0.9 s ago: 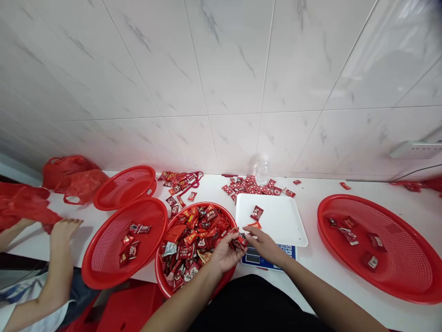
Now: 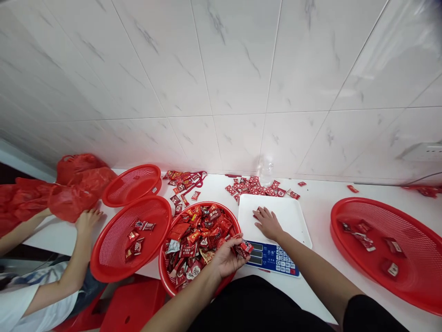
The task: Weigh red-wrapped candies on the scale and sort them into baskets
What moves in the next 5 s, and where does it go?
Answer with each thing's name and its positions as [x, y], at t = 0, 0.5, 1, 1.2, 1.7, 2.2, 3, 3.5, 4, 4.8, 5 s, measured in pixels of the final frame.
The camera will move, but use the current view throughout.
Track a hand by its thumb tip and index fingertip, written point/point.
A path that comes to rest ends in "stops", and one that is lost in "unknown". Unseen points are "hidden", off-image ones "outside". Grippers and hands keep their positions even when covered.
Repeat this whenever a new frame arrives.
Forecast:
handful of red-wrapped candies: [244, 249] [243, 250] [240, 246] [254, 241] [268, 255] [269, 251] [302, 244] hidden hidden [389, 273] [389, 273]
dark red candy: [258, 213] [265, 222] [271, 221] [266, 235] hidden hidden hidden hidden hidden hidden hidden
left hand: [241, 241]/[242, 235] [241, 242]/[241, 236] [244, 240]/[242, 232] [256, 245]/[253, 227] [281, 278]/[278, 236] [280, 271]/[273, 229] [246, 238]/[241, 218] [205, 228]/[198, 218] [205, 233]/[198, 223] [197, 233]/[189, 226] [206, 236]/[199, 227]
right hand: [257, 222]/[254, 211] [263, 223]/[260, 217] [267, 222]/[264, 224] [261, 232]/[256, 234] [269, 227]/[258, 228] [261, 236]/[255, 235] [303, 232]/[295, 225] unknown

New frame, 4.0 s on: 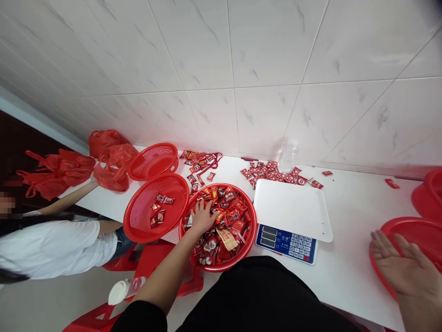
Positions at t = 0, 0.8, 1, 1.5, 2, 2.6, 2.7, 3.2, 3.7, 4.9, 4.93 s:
silver and yellow candy: hidden hidden hidden hidden [247, 237] [290, 229] [293, 228] [298, 222] [279, 206] stops
red candy with gold label: hidden hidden hidden hidden [251, 225] [290, 223] [294, 221] [298, 217] [299, 203] stops
large flat red packet: hidden [228, 214] [228, 214] [235, 218] [235, 216] [235, 214] [235, 214] [239, 216] [237, 216] [293, 222] [293, 222]
left hand: [219, 211]/[212, 201] [211, 210]/[204, 203] [220, 214]/[213, 205] [228, 224]/[228, 207] [253, 212]/[251, 204] [256, 220]/[257, 212] [246, 218]/[246, 208] [235, 216]/[235, 206] [229, 216]/[233, 203] [234, 214]/[234, 203] [232, 213]/[232, 202]
right hand: [393, 240]/[386, 231] [296, 236]/[292, 227] [294, 235]/[289, 226] [291, 239]/[286, 229] [284, 231]/[275, 223] [291, 220]/[284, 218] [293, 218]/[286, 217] [297, 215]/[291, 213] [299, 216]/[292, 212] [295, 228]/[293, 226] [297, 227]/[295, 225]

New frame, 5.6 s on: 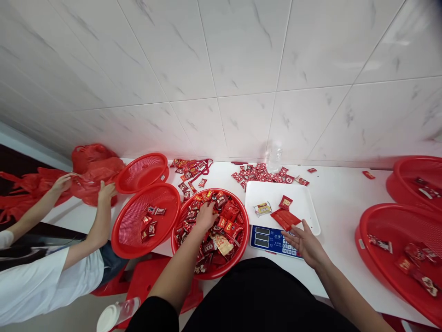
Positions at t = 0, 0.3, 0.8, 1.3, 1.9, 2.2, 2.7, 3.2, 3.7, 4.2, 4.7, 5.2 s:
few red-wrapped candies: hidden hidden hidden [219, 200] [272, 214] [269, 214] [271, 211] [268, 213] stops
small red candy with yellow print: hidden hidden hidden hidden hidden hidden hidden hidden hidden hidden [213, 201] [242, 207]
left hand: [217, 214]/[215, 202] [211, 211]/[214, 206] [222, 207]/[220, 198] [222, 203]/[218, 196] [270, 224]/[272, 205] [261, 218]/[267, 207] [270, 224]/[272, 219] [221, 208]/[218, 200] [214, 209]/[216, 205] [216, 200]/[211, 195] [215, 200]/[213, 196] [246, 207]/[246, 206]
right hand: [290, 224]/[305, 220] [294, 223]/[308, 218] [296, 223]/[305, 217] [299, 222]/[306, 215] [286, 231]/[285, 221] [275, 233]/[273, 221] [281, 225]/[279, 215] [285, 233]/[284, 226] [281, 235]/[278, 230] [281, 237]/[278, 232] stops

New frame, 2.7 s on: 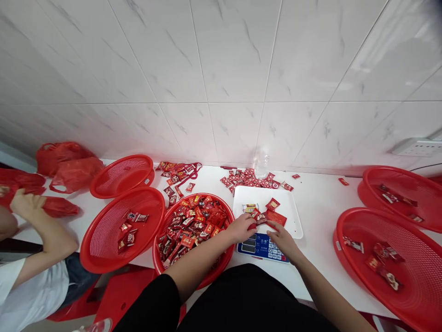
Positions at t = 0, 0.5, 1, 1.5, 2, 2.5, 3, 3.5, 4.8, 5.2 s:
large flat red packet: [276, 219] [276, 219] [276, 219] [276, 219] [276, 219] [276, 219] [276, 219] [277, 218] [267, 217] [265, 218]
small red candy with yellow print: hidden hidden hidden hidden [201, 207] [230, 214] [251, 215] [261, 217] hidden hidden
left hand: [258, 230]/[259, 225] [209, 215]/[206, 206] [201, 216]/[204, 212] [204, 206]/[199, 201] [203, 207]/[202, 202] [234, 213]/[234, 212] [247, 216]/[249, 210] [220, 225]/[223, 217] [255, 215]/[250, 208] [256, 214]/[252, 205]
right hand: [268, 231]/[266, 221] [272, 239]/[270, 233] [267, 242]/[265, 236] [268, 243]/[265, 238] [266, 243]/[263, 237] [266, 245]/[262, 238] [272, 243]/[268, 238] [280, 228]/[279, 218] [265, 216]/[268, 213] [265, 217]/[266, 215]

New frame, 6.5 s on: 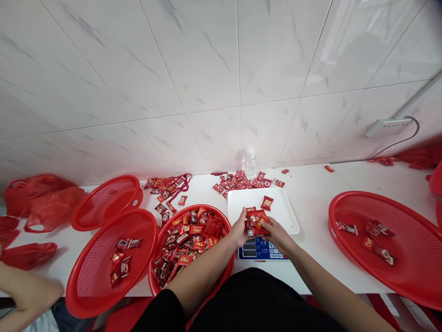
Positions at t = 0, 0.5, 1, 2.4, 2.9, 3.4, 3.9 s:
red candy with gold label: [267, 203] [267, 203] [267, 203] [267, 206] [262, 221] [254, 228] hidden
large flat red packet: [257, 222] [242, 226] [239, 223] [243, 230] [248, 230] [249, 236] [249, 237]
few red-wrapped candies: [254, 222] [243, 228] [239, 228] [243, 235] [248, 233] [249, 238] [249, 239]
left hand: [248, 209]/[256, 216] [244, 221]/[244, 220] [237, 218]/[239, 219] [241, 225]/[244, 228] [246, 225]/[249, 225] [250, 228]/[256, 230] [253, 234]/[257, 232]
right hand: [261, 221]/[259, 218] [252, 217]/[249, 214] [253, 220]/[247, 214] [266, 217]/[261, 213] [265, 218]/[263, 211] [255, 227]/[253, 224] [256, 225]/[257, 223]

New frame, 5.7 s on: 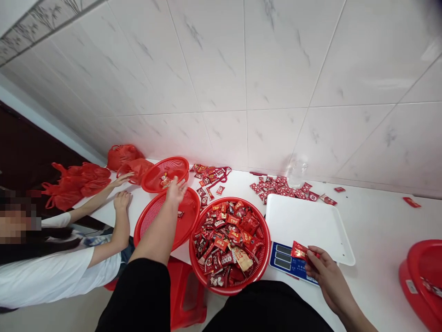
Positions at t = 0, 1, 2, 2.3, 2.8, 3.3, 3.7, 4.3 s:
small red candy with yellow print: [299, 251] hidden [293, 219] [293, 219] [293, 219] [293, 219] hidden hidden
dark red candy: hidden [239, 220] [292, 232] stops
small bunch of red candies: hidden hidden hidden [239, 214] [245, 211] [286, 218] [283, 220] [283, 220]
left hand: [177, 177]/[181, 178] [239, 227]/[242, 221] [241, 214]/[235, 205] [241, 220]/[238, 210] [249, 215]/[243, 206] [296, 224]/[288, 214] [273, 216]/[275, 209] [244, 225]/[246, 214]
right hand: [308, 251]/[307, 248] [310, 244]/[310, 235] [311, 247]/[308, 241] [307, 249]/[305, 243] [307, 250]/[305, 245] [311, 249]/[307, 244] [306, 248]/[303, 240] [298, 240]/[292, 224]

